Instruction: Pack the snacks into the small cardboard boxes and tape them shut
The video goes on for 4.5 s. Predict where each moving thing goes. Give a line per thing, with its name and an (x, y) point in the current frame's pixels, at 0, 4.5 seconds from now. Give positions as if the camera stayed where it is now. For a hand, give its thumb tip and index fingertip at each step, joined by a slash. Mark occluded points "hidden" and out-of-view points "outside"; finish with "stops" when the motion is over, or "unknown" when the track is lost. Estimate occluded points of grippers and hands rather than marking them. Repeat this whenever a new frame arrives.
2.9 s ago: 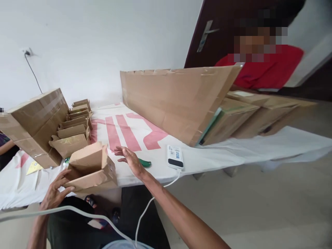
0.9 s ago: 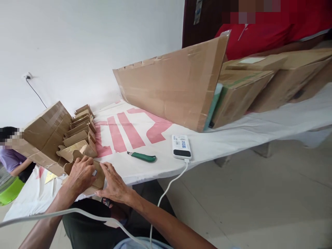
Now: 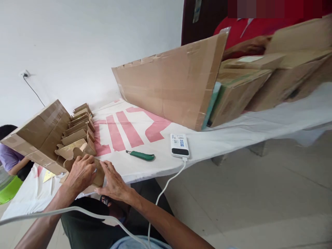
open cardboard box with creased flaps: (87, 173) (95, 168)
left hand: (94, 170)/(93, 173) (49, 168)/(47, 171)
right hand: (97, 191)/(98, 161) (109, 176)/(109, 159)

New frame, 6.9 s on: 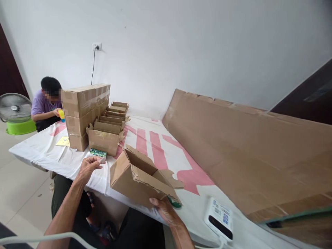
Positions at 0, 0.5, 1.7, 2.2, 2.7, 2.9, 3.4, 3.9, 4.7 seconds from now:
small blue and white label: (102, 163) (104, 168) (118, 178) (112, 179) (111, 177) (110, 176) (110, 173) (114, 178) (121, 183)
left hand: (104, 161)/(101, 164) (104, 166)/(102, 168) (112, 179)/(111, 184) (70, 144)/(69, 148) (72, 141)/(71, 141) (73, 141)/(73, 143) (88, 158)/(87, 158) (117, 178)/(114, 182) (127, 188)/(122, 185)

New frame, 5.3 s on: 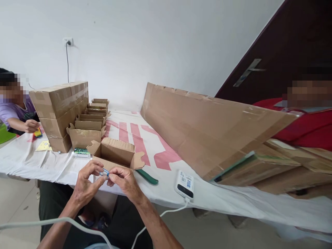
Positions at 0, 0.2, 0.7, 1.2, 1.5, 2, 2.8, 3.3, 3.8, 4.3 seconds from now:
small blue and white label: (105, 173) (105, 173) (105, 174) (105, 175) (104, 175) (101, 169) (100, 167) (98, 167) (93, 163) (92, 165)
left hand: (108, 176)/(105, 173) (109, 178)/(106, 176) (107, 178)/(105, 178) (105, 177)/(107, 178) (103, 175)/(104, 181) (90, 166)/(89, 175) (45, 136)/(44, 139) (50, 134)/(48, 137) (68, 149)/(66, 151) (93, 165)/(92, 169)
right hand: (107, 175)/(107, 179) (107, 176)/(107, 180) (106, 175)/(105, 183) (105, 175)/(105, 184) (105, 175)/(105, 184) (104, 169)/(104, 177) (100, 165)/(103, 174) (98, 165)/(100, 173) (94, 164)/(94, 170) (95, 166)/(91, 169)

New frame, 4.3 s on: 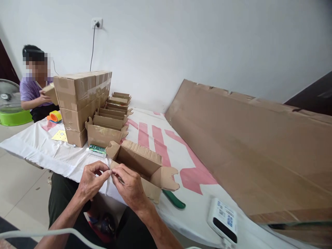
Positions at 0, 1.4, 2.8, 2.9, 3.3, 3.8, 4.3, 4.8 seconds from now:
small blue and white label: (110, 171) (110, 172) (110, 170) (110, 170) (110, 169) (112, 166) stops
left hand: (112, 171)/(110, 174) (112, 171)/(107, 177) (59, 122)/(58, 125) unknown
right hand: (114, 172)/(109, 175) (114, 172)/(111, 178) (113, 168)/(115, 176) (113, 168)/(115, 176) (113, 168)/(114, 175) (116, 166)/(116, 173) (116, 162)/(115, 168) (117, 166)/(115, 173)

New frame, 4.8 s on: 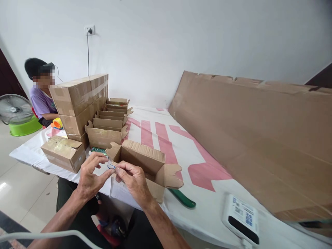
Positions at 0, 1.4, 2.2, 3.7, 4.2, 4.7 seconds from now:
small blue and white label: (112, 166) (116, 170) (117, 172) (111, 171) (116, 166) (116, 161)
left hand: (115, 169)/(112, 165) (118, 172)/(119, 172) (113, 169)/(114, 176) (62, 123)/(61, 126) (62, 122)/(58, 122) (117, 168)/(118, 164)
right hand: (115, 167)/(114, 175) (118, 169)/(117, 178) (120, 171)/(119, 179) (112, 171)/(115, 179) (119, 165)/(119, 174) (120, 163)/(114, 167)

